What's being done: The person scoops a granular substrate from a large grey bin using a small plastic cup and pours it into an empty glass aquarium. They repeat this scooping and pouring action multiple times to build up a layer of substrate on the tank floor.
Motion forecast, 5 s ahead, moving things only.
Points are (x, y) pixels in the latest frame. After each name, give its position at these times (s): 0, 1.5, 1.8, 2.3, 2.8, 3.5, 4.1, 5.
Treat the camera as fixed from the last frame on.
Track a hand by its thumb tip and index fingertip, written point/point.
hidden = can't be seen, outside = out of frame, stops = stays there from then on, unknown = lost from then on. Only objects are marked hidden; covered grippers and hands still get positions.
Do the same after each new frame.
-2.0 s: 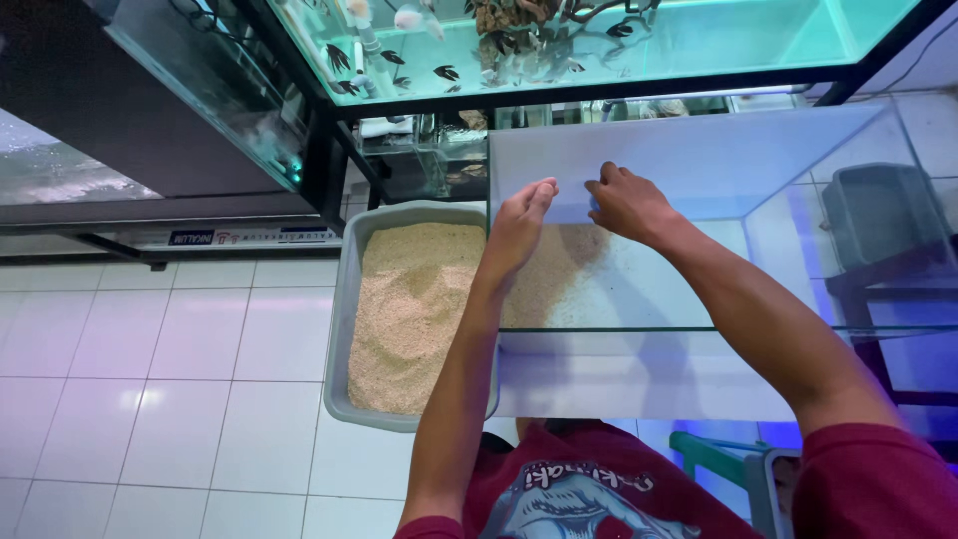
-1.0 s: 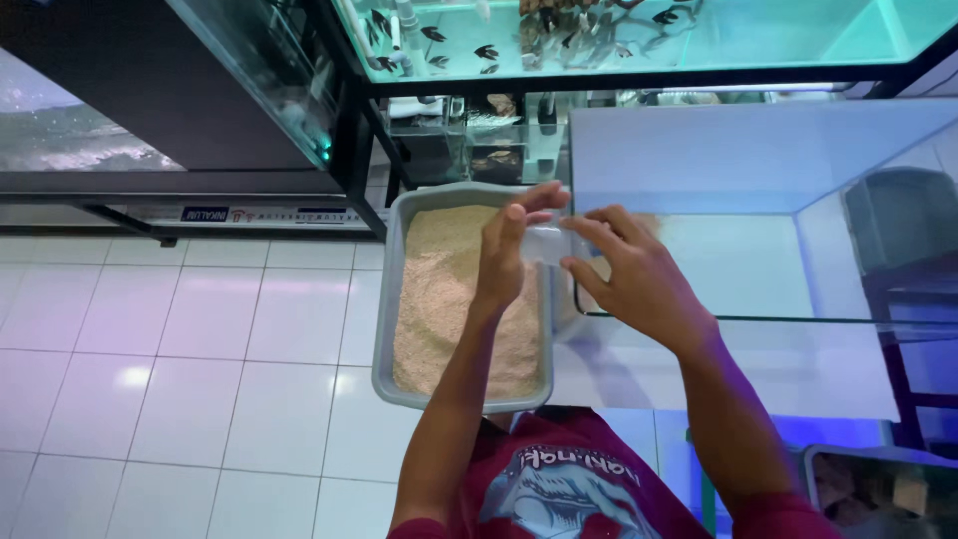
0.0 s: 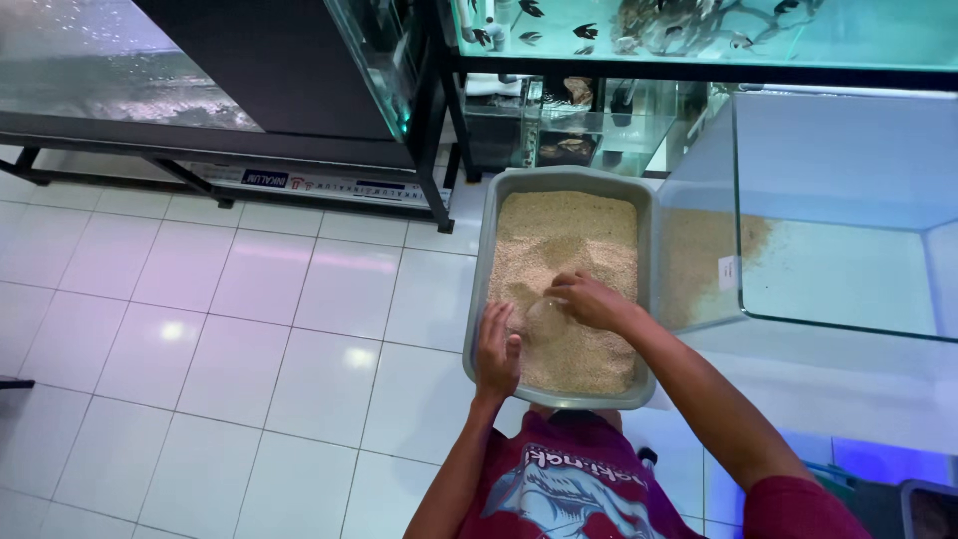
small clear plastic scoop cup: (545, 314) (758, 185) (876, 179) (808, 218) (811, 200) (825, 203) (825, 198) (841, 195)
left hand: (516, 339)/(514, 305) (685, 140)/(746, 128) (793, 107)/(850, 108) (838, 125)/(831, 150) (846, 139)/(836, 164) (830, 173)/(813, 206) (816, 182)/(792, 211) (812, 189)/(786, 221)
right hand: (560, 310)/(548, 297) (820, 162)/(781, 188) (945, 155)/(897, 180) (837, 214)/(829, 222) (839, 200)/(836, 207) (845, 199)/(853, 211) (843, 191)/(867, 213) (843, 186)/(872, 207)

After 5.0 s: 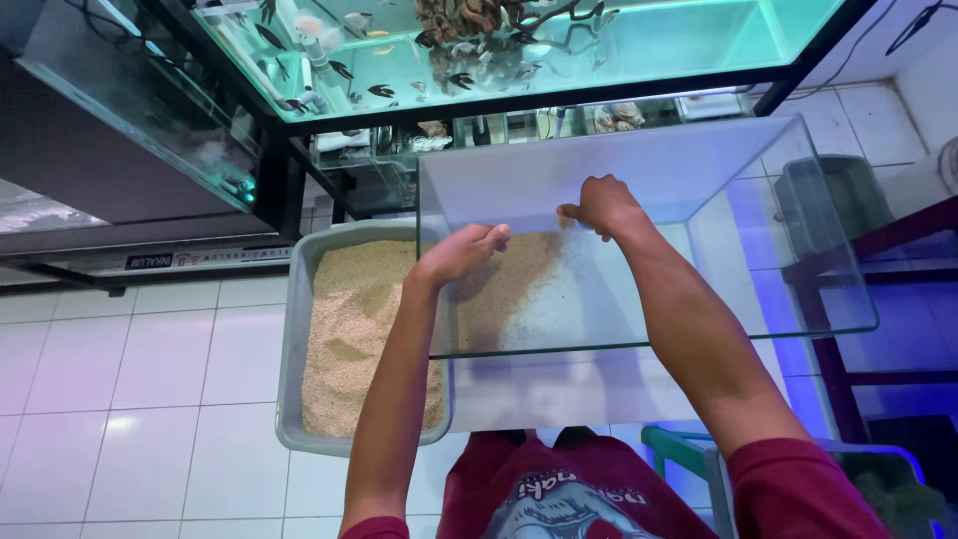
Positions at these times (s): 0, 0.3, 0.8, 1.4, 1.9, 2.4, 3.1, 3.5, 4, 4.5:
small clear plastic scoop cup: (566, 219) (548, 214) (511, 198) (506, 228) (453, 230) (319, 295) (335, 333) (372, 350) (361, 341) (288, 315)
left hand: (508, 227)/(509, 253) (509, 228)/(509, 252) (510, 227)/(516, 242) (493, 185)/(512, 181) (408, 191)/(462, 180) (256, 292)/(303, 271) (274, 387)/(292, 361) (291, 388)/(306, 363) (265, 377)/(294, 349) (222, 306)/(268, 277)
right hand: (564, 211)/(592, 225) (547, 208)/(581, 215) (523, 218)/(519, 182) (512, 195)/(529, 209) (465, 220)/(469, 204) (345, 314)/(330, 283) (351, 338)/(340, 325) (388, 356)/(389, 352) (370, 338)/(383, 352) (305, 301)/(327, 326)

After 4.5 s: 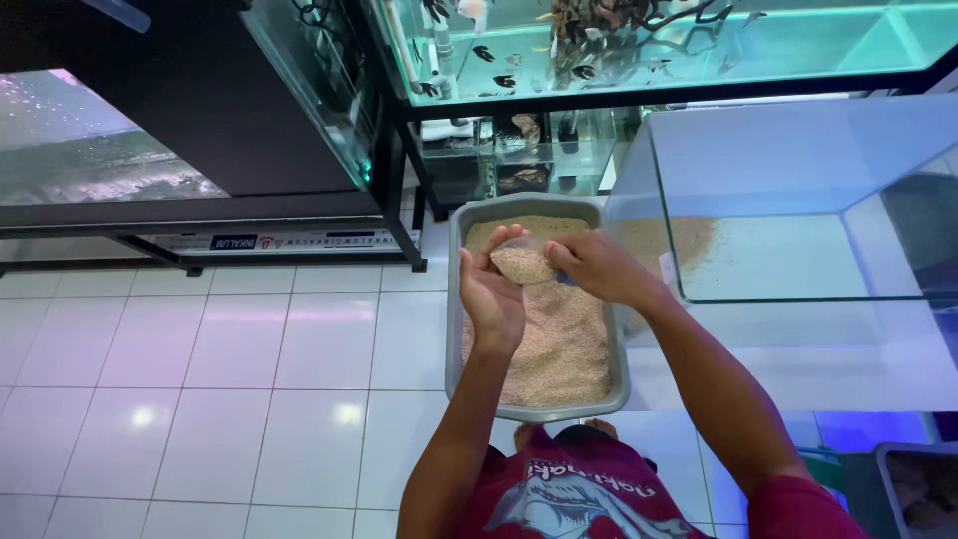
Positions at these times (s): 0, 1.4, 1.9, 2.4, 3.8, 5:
small clear plastic scoop cup: (524, 262) (757, 184) (770, 183) (776, 195) (729, 226) (757, 182)
left hand: (460, 249)/(502, 224) (744, 179)/(734, 186) (735, 194)/(717, 216) (737, 190)/(722, 216) (740, 171)/(719, 168) (741, 145)/(744, 142)
right hand: (549, 247)/(560, 276) (782, 171)/(790, 196) (791, 170)/(805, 202) (796, 188)/(811, 211) (731, 226)/(745, 220) (775, 165)/(762, 165)

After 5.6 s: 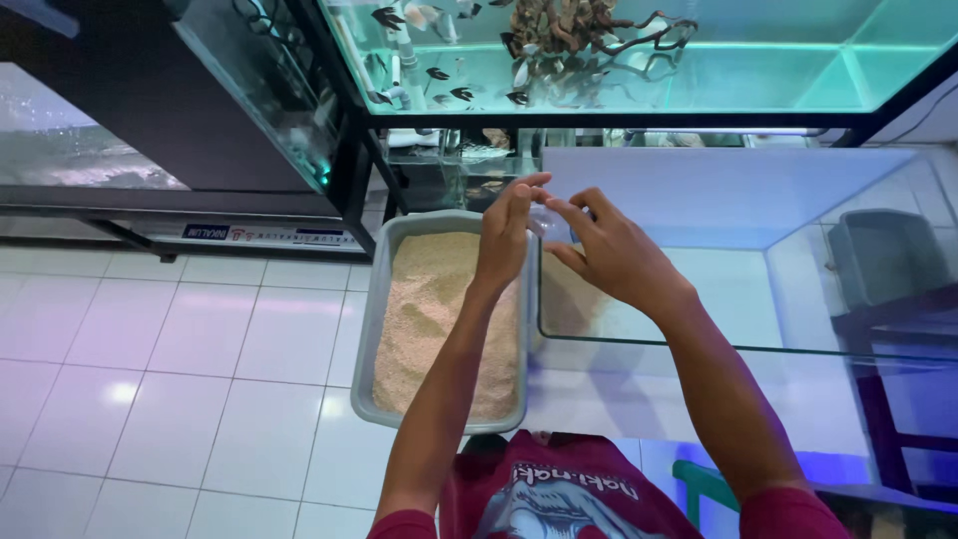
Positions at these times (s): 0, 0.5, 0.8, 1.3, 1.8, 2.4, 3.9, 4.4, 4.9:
small clear plastic scoop cup: (549, 223) (430, 274) (419, 286) (428, 318) (440, 315) (420, 280) (568, 251) (572, 221) (595, 229)
left hand: (521, 185)/(547, 174) (374, 273)/(394, 260) (370, 341)/(384, 325) (385, 361)/(392, 342) (372, 355)/(388, 333) (362, 257)/(409, 234) (553, 162)/(582, 161) (560, 156)/(584, 160) (565, 162)/(588, 168)
right hand: (552, 247)/(547, 205) (449, 297)/(447, 275) (431, 307)/(430, 281) (445, 329)/(441, 326) (450, 317)/(450, 320) (441, 265)/(430, 269) (582, 249)/(587, 252) (573, 222)/(586, 234) (597, 228)/(608, 238)

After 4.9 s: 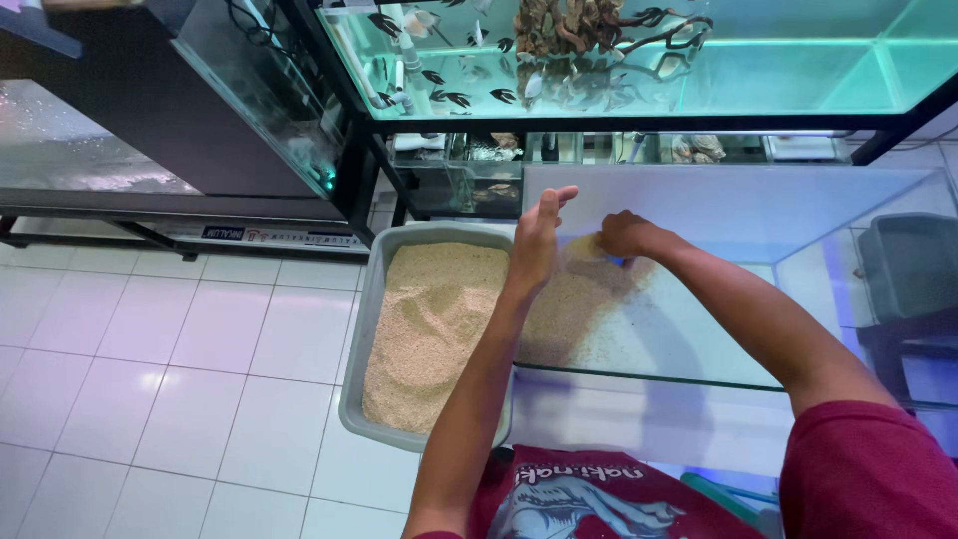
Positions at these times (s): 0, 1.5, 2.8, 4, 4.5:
small clear plastic scoop cup: (594, 246) (579, 272) (601, 269) (463, 340) (424, 382)
left hand: (546, 190)/(576, 192) (557, 186)/(583, 187) (579, 203)/(605, 205) (370, 357)/(389, 345) (372, 384)/(388, 367)
right hand: (595, 245)/(608, 254) (577, 276)/(595, 272) (600, 291)/(607, 253) (466, 364)/(477, 340) (425, 382)/(441, 380)

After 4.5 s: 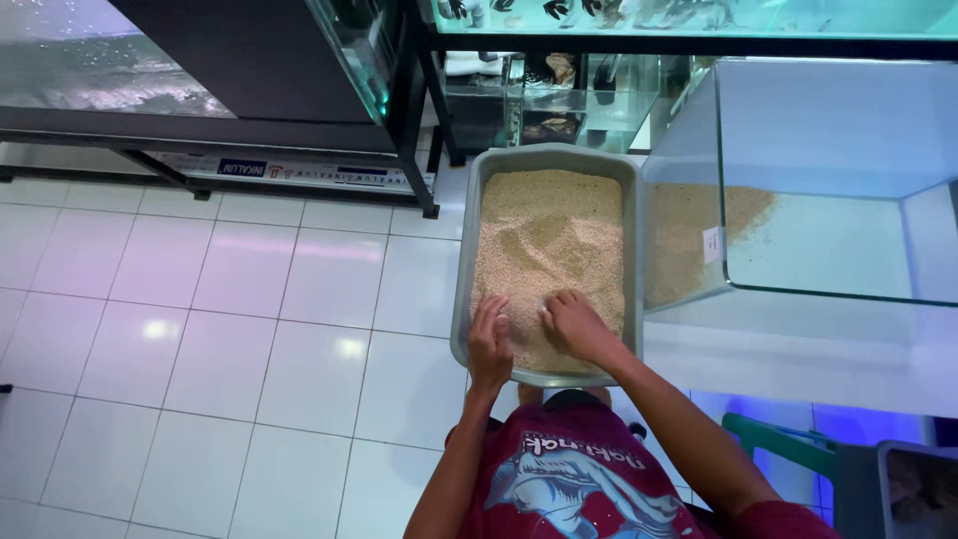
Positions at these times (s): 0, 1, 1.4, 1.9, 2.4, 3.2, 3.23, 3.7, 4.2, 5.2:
small clear plastic scoop cup: (536, 316) (665, 205) (873, 150) (850, 140) (849, 159) (843, 187) (845, 186) (837, 188) (842, 175) (859, 179)
left hand: (501, 313)/(509, 297) (601, 151)/(656, 139) (787, 72)/(833, 74) (902, 74)/(883, 82) (892, 130)/(885, 122) (867, 124)/(850, 120) (867, 124)/(850, 120) (871, 127)/(848, 126) (875, 125)/(849, 129) (867, 130)/(838, 138)
right hand: (540, 315)/(552, 314) (715, 185)/(684, 203) (942, 117)/(896, 166) (888, 113)/(870, 155) (878, 143)/(874, 175) (879, 169)/(883, 192) (879, 169)/(884, 193) (867, 172)/(874, 194) (878, 156)/(877, 186) (897, 158)/(897, 183)

